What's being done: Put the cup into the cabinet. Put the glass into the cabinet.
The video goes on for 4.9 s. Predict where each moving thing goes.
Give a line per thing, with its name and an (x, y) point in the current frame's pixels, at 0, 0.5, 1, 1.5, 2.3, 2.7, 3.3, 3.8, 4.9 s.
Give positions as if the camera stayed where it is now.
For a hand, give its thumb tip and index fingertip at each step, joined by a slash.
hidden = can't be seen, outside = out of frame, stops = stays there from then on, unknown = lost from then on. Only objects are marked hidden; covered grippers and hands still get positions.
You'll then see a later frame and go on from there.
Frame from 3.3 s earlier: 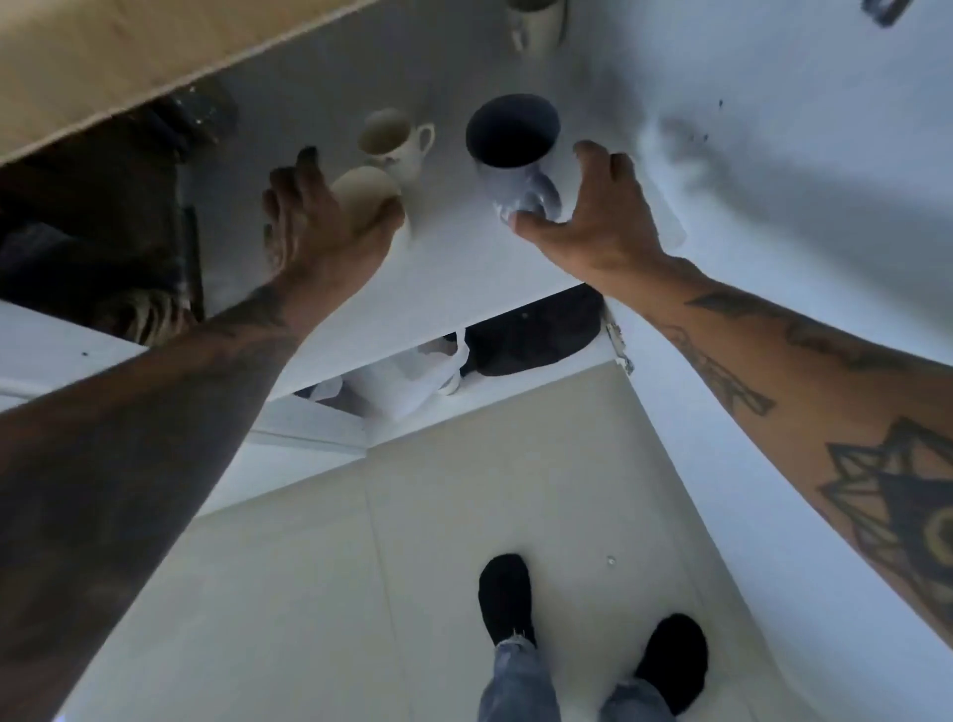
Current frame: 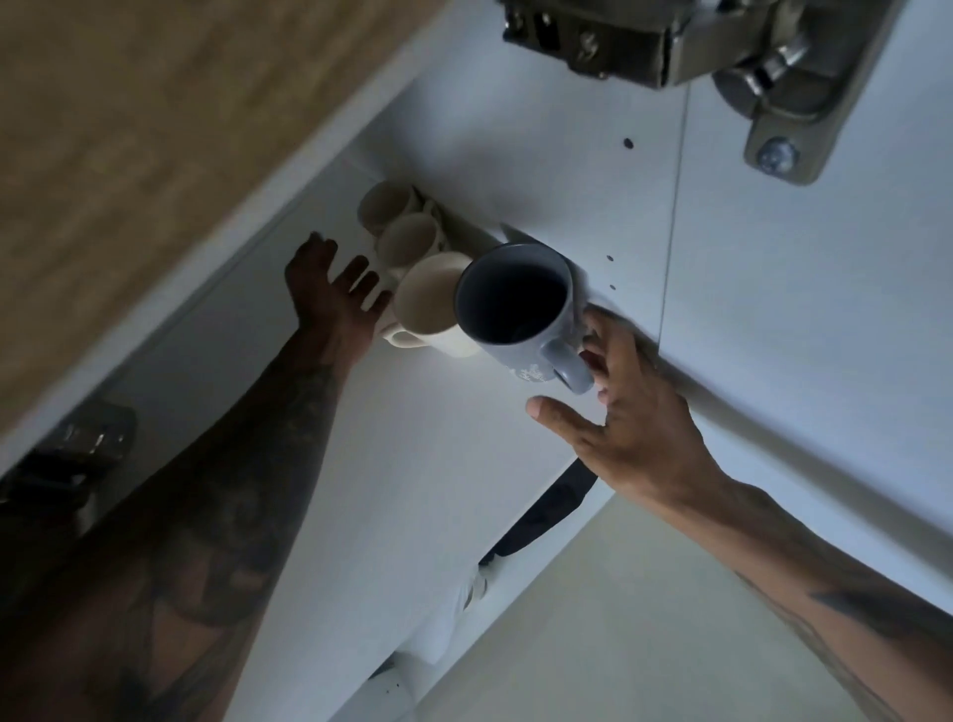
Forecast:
blue-grey mug: (521, 310) (518, 323) (424, 366) stops
left hand: (332, 236)/(351, 243) (424, 321)/(428, 331) (385, 490)/(388, 468) unknown
right hand: (531, 401)/(573, 317) (549, 388)/(564, 323) (489, 541)/(538, 403) unknown

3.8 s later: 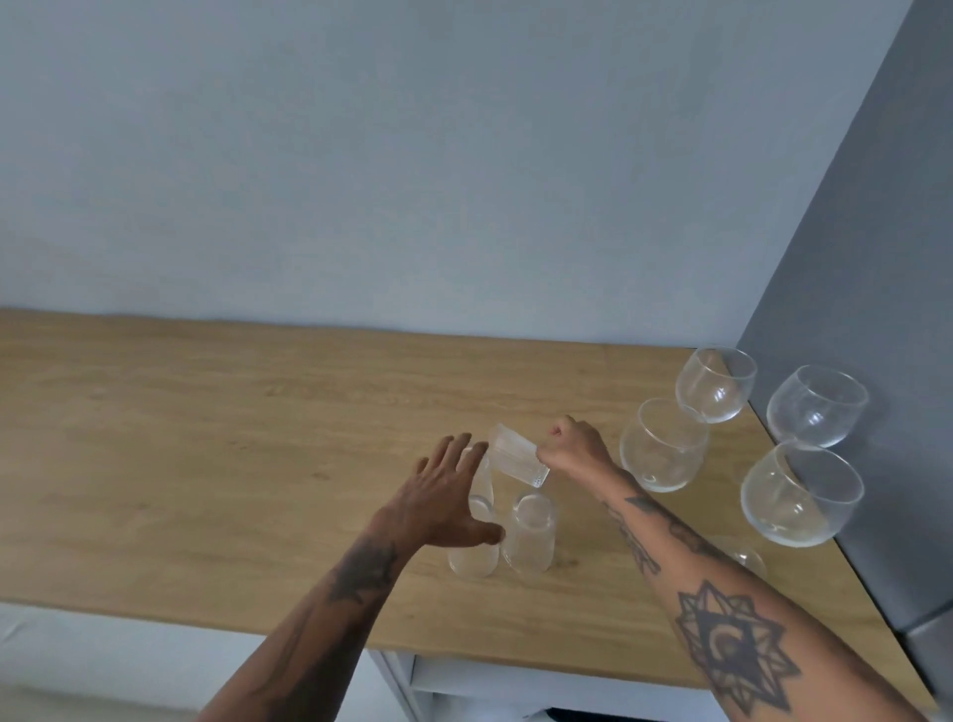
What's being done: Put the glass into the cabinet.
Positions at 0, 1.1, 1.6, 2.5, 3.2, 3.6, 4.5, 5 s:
clear wine glass: (661, 459) (661, 459) (665, 473) (621, 507) stops
clear wine glass: (794, 509) (794, 509) (787, 510) (708, 518) stops
clear wine glass: (713, 395) (713, 395) (713, 395) (712, 397) (595, 420) (590, 430) (608, 417) (608, 417)
clear wine glass: (812, 415) (812, 415) (812, 415) (795, 416) (644, 425) (650, 432) (666, 424) (675, 420)
left hand: (504, 531)/(484, 435) (508, 540)/(488, 440) (723, 476)/(682, 378) (753, 373)/(741, 337) (637, 402)/(619, 412) (644, 407)/(627, 389) (508, 429)/(506, 418) (478, 552)/(475, 499)
right hand: (549, 454)/(551, 432) (535, 474)/(530, 427) (780, 482)/(843, 414) (836, 382)/(856, 361) (686, 423)/(696, 378) (682, 429)/(704, 382) (656, 426)/(654, 410) (535, 550)/(512, 504)

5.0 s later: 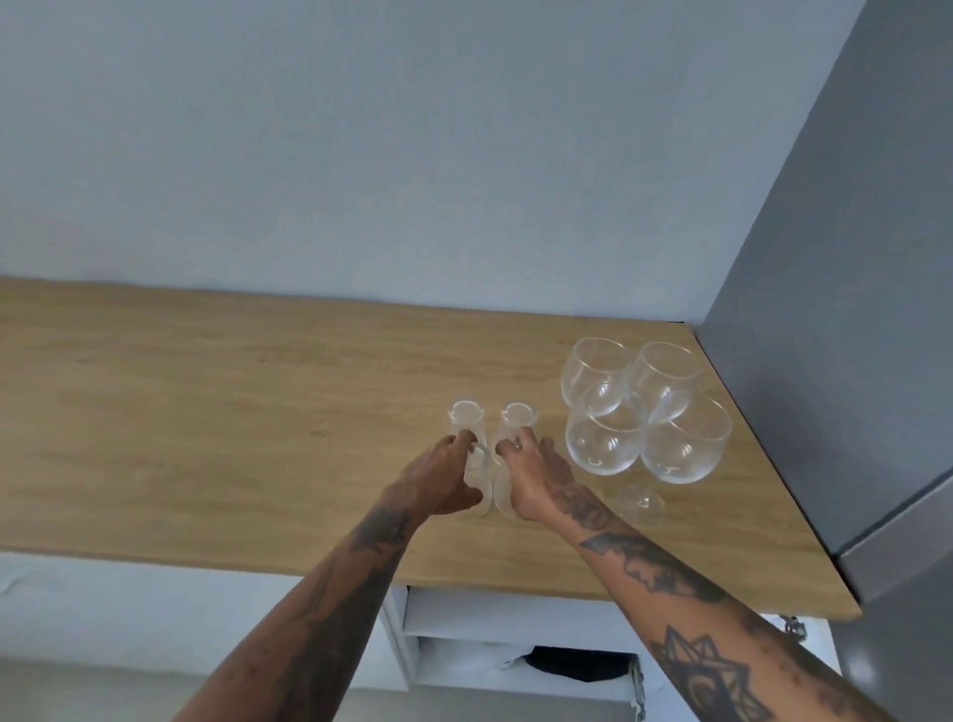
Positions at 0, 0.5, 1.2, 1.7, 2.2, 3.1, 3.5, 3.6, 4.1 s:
ribbed glass tumbler: (474, 481) (472, 472) (476, 513) (481, 593) (486, 676) (477, 543) stops
ribbed glass tumbler: (514, 481) (513, 477) (526, 509) (555, 570) (583, 630) (522, 548) stops
ribbed glass tumbler: (468, 423) (468, 423) (468, 423) (468, 423) (468, 423) (468, 423) (468, 423) (465, 429) (463, 446)
left hand: (473, 493)/(470, 448) (481, 500)/(463, 448) (495, 538)/(466, 489) unknown
right hand: (525, 490)/(504, 452) (510, 496)/(510, 445) (516, 532)/(539, 469) unknown

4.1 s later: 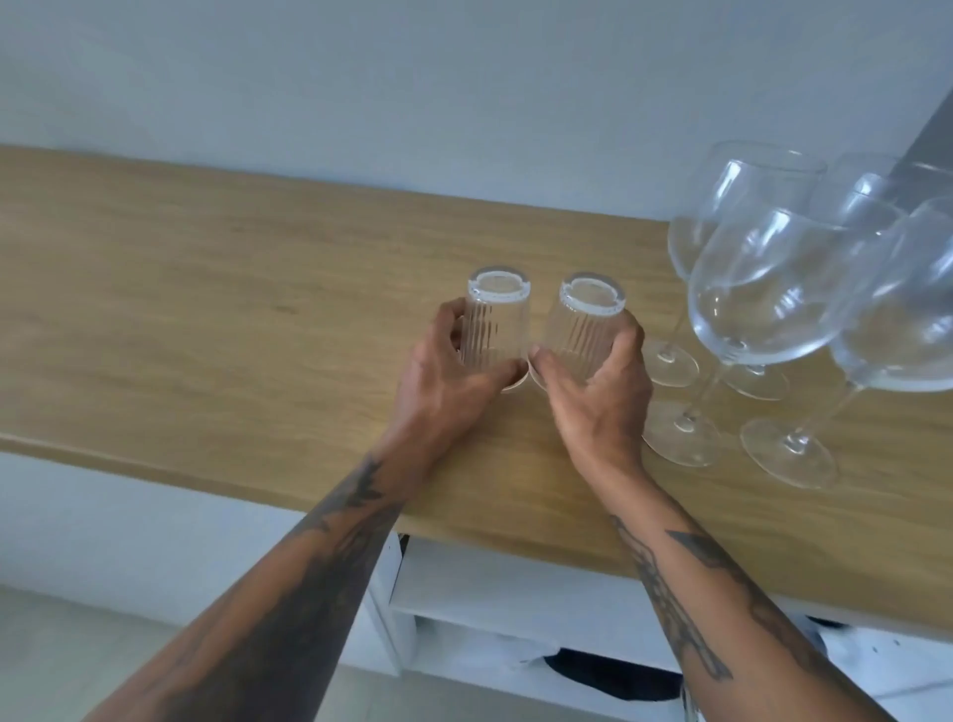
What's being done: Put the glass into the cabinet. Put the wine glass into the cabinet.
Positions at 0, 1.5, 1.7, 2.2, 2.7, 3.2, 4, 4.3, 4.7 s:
ribbed glass tumbler: (496, 327) (583, 585) stops
ribbed glass tumbler: (581, 330) (555, 552) stops
clear wine glass: (756, 316) (756, 316) (756, 316) (650, 305) (595, 495) (609, 590) (610, 525) hidden hidden
clear wine glass: (893, 339) (893, 339) (893, 339) (745, 327) outside (740, 635) (656, 529) hidden hidden
left hand: (526, 369)/(475, 311) (490, 597)/(461, 542) (498, 652)/(510, 636) (740, 380)/(716, 388) outside (656, 671)/(663, 691) (627, 520)/(625, 541) (664, 585)/(668, 586) (802, 442)/(779, 412)
right hand: (537, 355)/(604, 315) (537, 608)/(580, 565) (621, 697)/(651, 638) (825, 405)/(826, 394) outside (751, 718)/outside (678, 531)/(681, 530) (724, 611)/(728, 587) outside

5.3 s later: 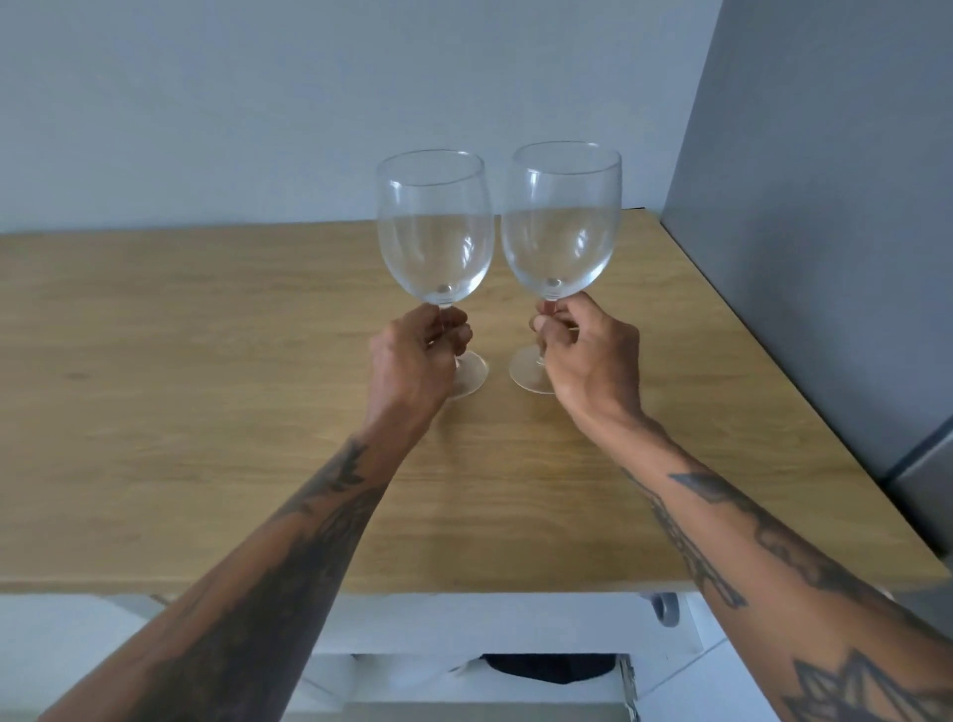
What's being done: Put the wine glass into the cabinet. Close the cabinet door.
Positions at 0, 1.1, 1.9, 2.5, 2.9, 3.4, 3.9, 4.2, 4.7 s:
clear wine glass: (436, 250) (479, 580) (496, 553) (497, 563) (497, 563) (497, 563) (497, 563) hidden hidden
clear wine glass: (560, 243) (607, 584) (576, 558) (570, 565) (570, 565) (570, 565) (570, 565) hidden hidden
white cabinet door: (730, 685) (730, 685) (730, 685) outside hidden outside outside outside outside
left hand: (460, 334)/(465, 326) (487, 633)/(488, 649) (501, 585)/(492, 565) outside outside outside outside outside/(277, 655) outside/(300, 581)
right hand: (547, 319)/(540, 314) (576, 623)/(580, 628) (567, 596)/(575, 573) outside outside outside outside/(534, 655) outside/(533, 617) (545, 720)/(536, 606)

